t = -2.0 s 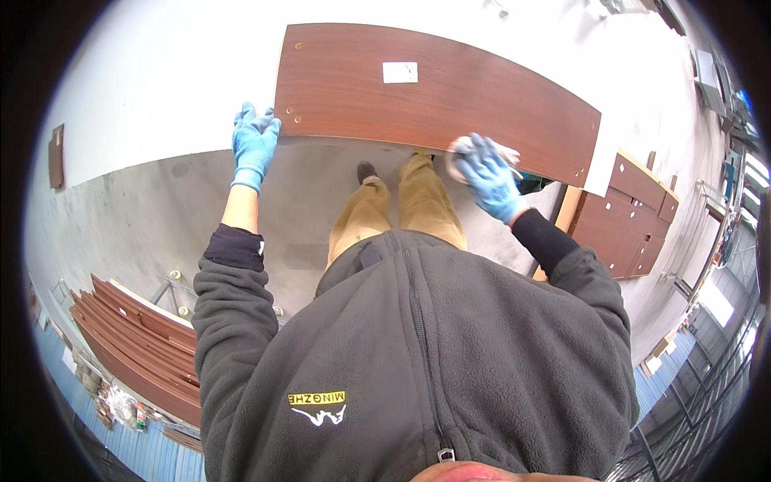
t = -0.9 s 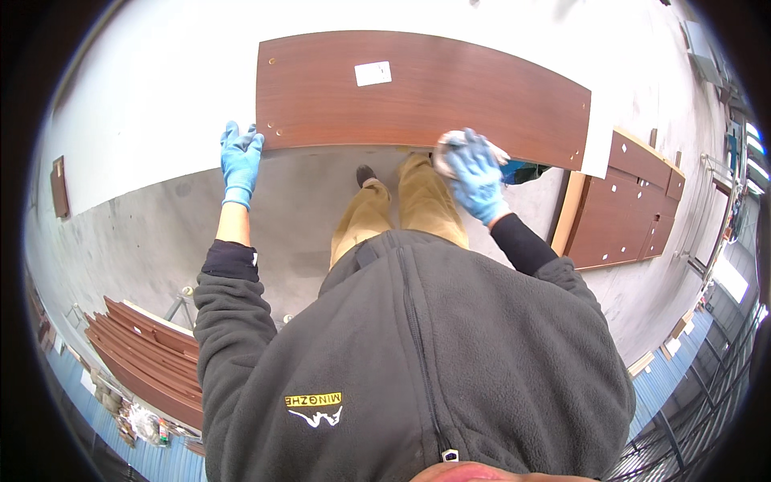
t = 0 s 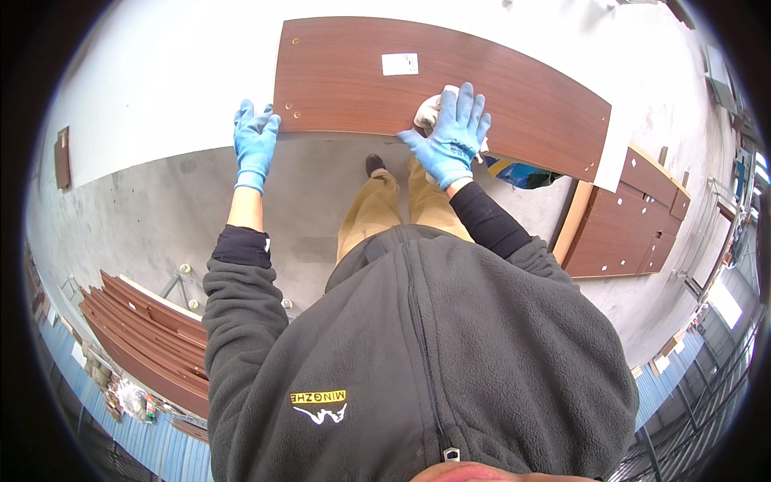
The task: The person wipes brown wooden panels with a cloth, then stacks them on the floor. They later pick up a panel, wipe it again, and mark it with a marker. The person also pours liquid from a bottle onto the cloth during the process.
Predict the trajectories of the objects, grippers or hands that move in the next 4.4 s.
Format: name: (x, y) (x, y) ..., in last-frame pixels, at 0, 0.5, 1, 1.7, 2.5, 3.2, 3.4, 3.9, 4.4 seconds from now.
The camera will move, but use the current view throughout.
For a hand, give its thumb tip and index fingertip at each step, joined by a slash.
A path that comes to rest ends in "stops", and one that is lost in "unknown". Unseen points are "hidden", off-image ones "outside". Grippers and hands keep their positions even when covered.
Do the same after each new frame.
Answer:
beige wiping cloth: (441, 117) (440, 117) (437, 116) (432, 113) (530, 147) (593, 33) stops
left hand: (276, 119)/(271, 110) (275, 119)/(272, 111) (274, 119)/(271, 113) (280, 118)/(276, 109) (280, 126)/(278, 124) (274, 79)/(270, 70) outside outside unknown
right hand: (406, 134)/(445, 92) (406, 138)/(438, 96) (402, 136)/(435, 95) (396, 135)/(432, 90) (533, 148)/(537, 121) (496, 51)/(519, 31) (477, 51)/(493, 37) (478, 51)/(494, 46) (480, 50)/(495, 45)

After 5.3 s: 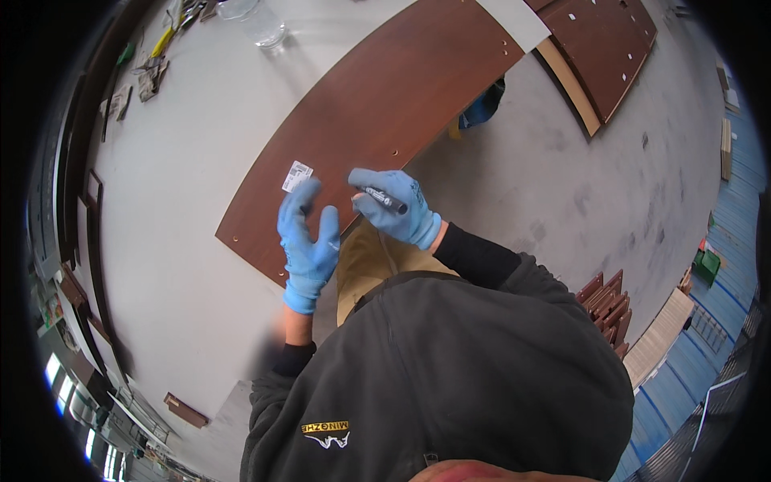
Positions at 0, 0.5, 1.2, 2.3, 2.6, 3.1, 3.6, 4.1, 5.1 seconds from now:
black marker pen: (382, 198) (431, 168) (454, 144) (421, 80) (422, 83) (422, 84) (411, 76) (395, 68) (674, 302)
brown-framed eyeglasses: (149, 70) (149, 70) (149, 70) (149, 70) (149, 70) (163, 75) (168, 71) (154, 97) (567, 415)
left hand: (332, 213)/(320, 186) (392, 197)/(403, 175) (426, 174)/(427, 161) (215, 102)/(206, 96) (132, 71)/(132, 77) (150, 76)/(147, 82) (160, 61)/(151, 54) (137, 70)/(134, 64) outside
right hand: (353, 201)/(350, 182) (415, 163)/(403, 168) (441, 137)/(431, 149) (410, 59)/(394, 71) (408, 61)/(394, 75) (404, 60)/(394, 78) (393, 55)/(382, 71) (380, 50)/(371, 60) (680, 380)/(690, 325)

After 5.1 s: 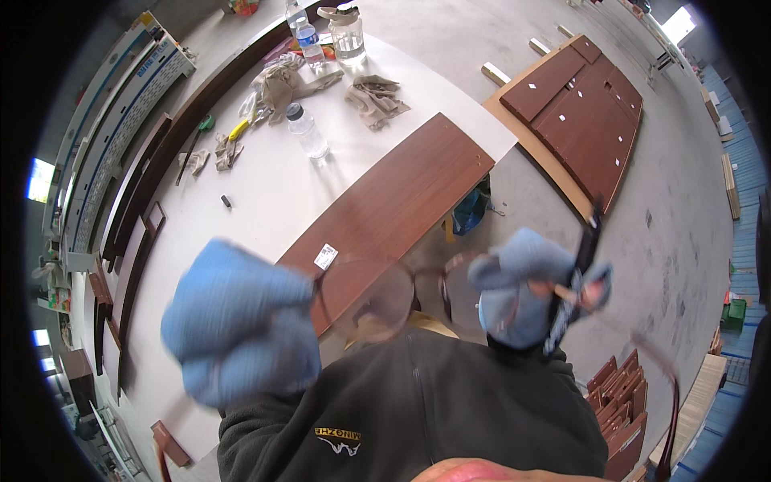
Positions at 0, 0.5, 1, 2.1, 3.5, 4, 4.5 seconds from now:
black marker pen: (576, 277) (690, 248) (686, 224) (489, 208) (480, 214) stops
brown-framed eyeglasses: (424, 289) (466, 400) (469, 440) hidden hidden hidden hidden
left hand: (312, 285)/(310, 297) (301, 469)/(282, 471) outside/(219, 478) (374, 194)/(357, 176) (377, 200)/(361, 180) stops
right hand: (525, 275)/(499, 233) (639, 351)/(613, 315) (673, 346)/(663, 307) (481, 200)/(478, 195) (467, 208)/(468, 203) stops

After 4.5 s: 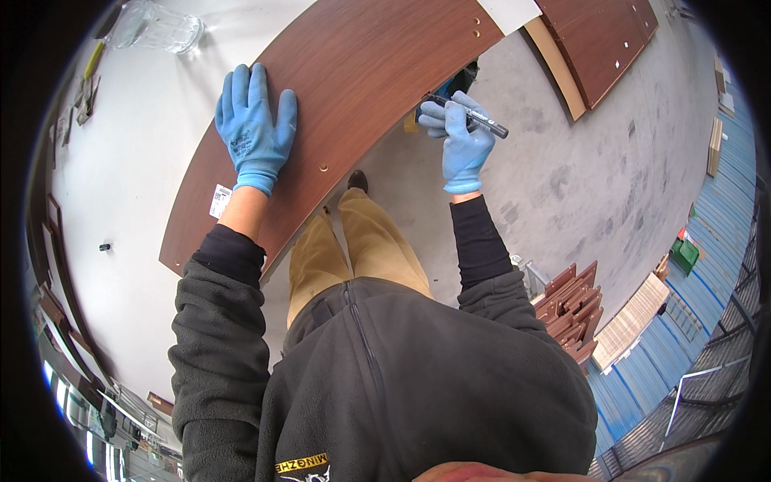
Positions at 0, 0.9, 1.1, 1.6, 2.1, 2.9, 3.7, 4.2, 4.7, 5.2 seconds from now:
black marker pen: (470, 116) (464, 121) (461, 122) (459, 124) (454, 125) (400, 197) (393, 184) (387, 192) stops
right hand: (452, 104)/(451, 92) (444, 110)/(441, 101) (442, 111)/(438, 100) (441, 112)/(440, 101) (436, 115)/(433, 104) (377, 193)/(380, 174) (369, 175)/(379, 162) (363, 184)/(372, 170) stops

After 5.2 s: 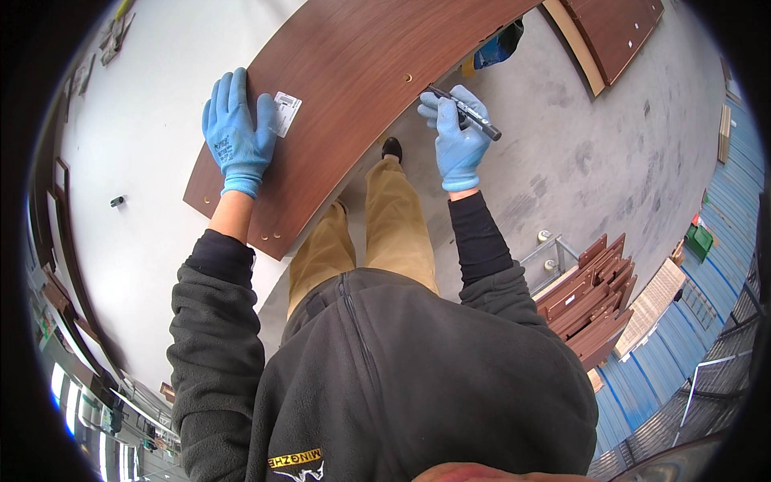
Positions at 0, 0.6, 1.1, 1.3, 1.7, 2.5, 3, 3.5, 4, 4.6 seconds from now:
black marker pen: (465, 112) (464, 114) (464, 112) (463, 114) (461, 118) (456, 124) (442, 136) stops
right hand: (444, 102)/(450, 91) (444, 100)/(449, 91) (444, 99)/(449, 90) (443, 101)/(448, 90) (439, 107)/(440, 98) (432, 112)/(435, 100) (422, 127)/(421, 119) (428, 121)/(422, 119) (423, 122)/(418, 120) (425, 123)/(417, 125)

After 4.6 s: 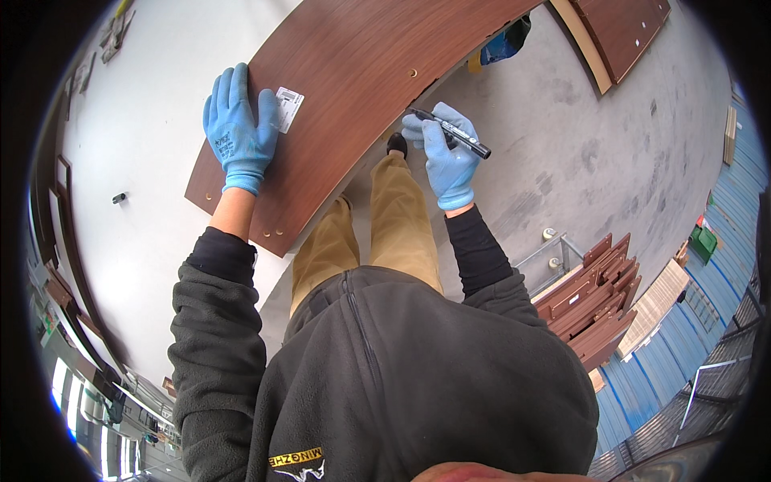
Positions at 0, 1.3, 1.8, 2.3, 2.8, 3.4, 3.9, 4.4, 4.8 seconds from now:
black marker pen: (452, 131) (446, 135) (432, 147) (431, 148) (417, 163) (396, 177) (415, 163) (408, 170) (389, 189)
right hand: (431, 119)/(423, 120) (418, 124)/(413, 124) (404, 139)/(405, 128) (405, 141)/(403, 134) (390, 159)/(390, 145) (372, 176)/(370, 159) (387, 160)/(389, 148) (383, 167)/(382, 152) (365, 189)/(363, 173)

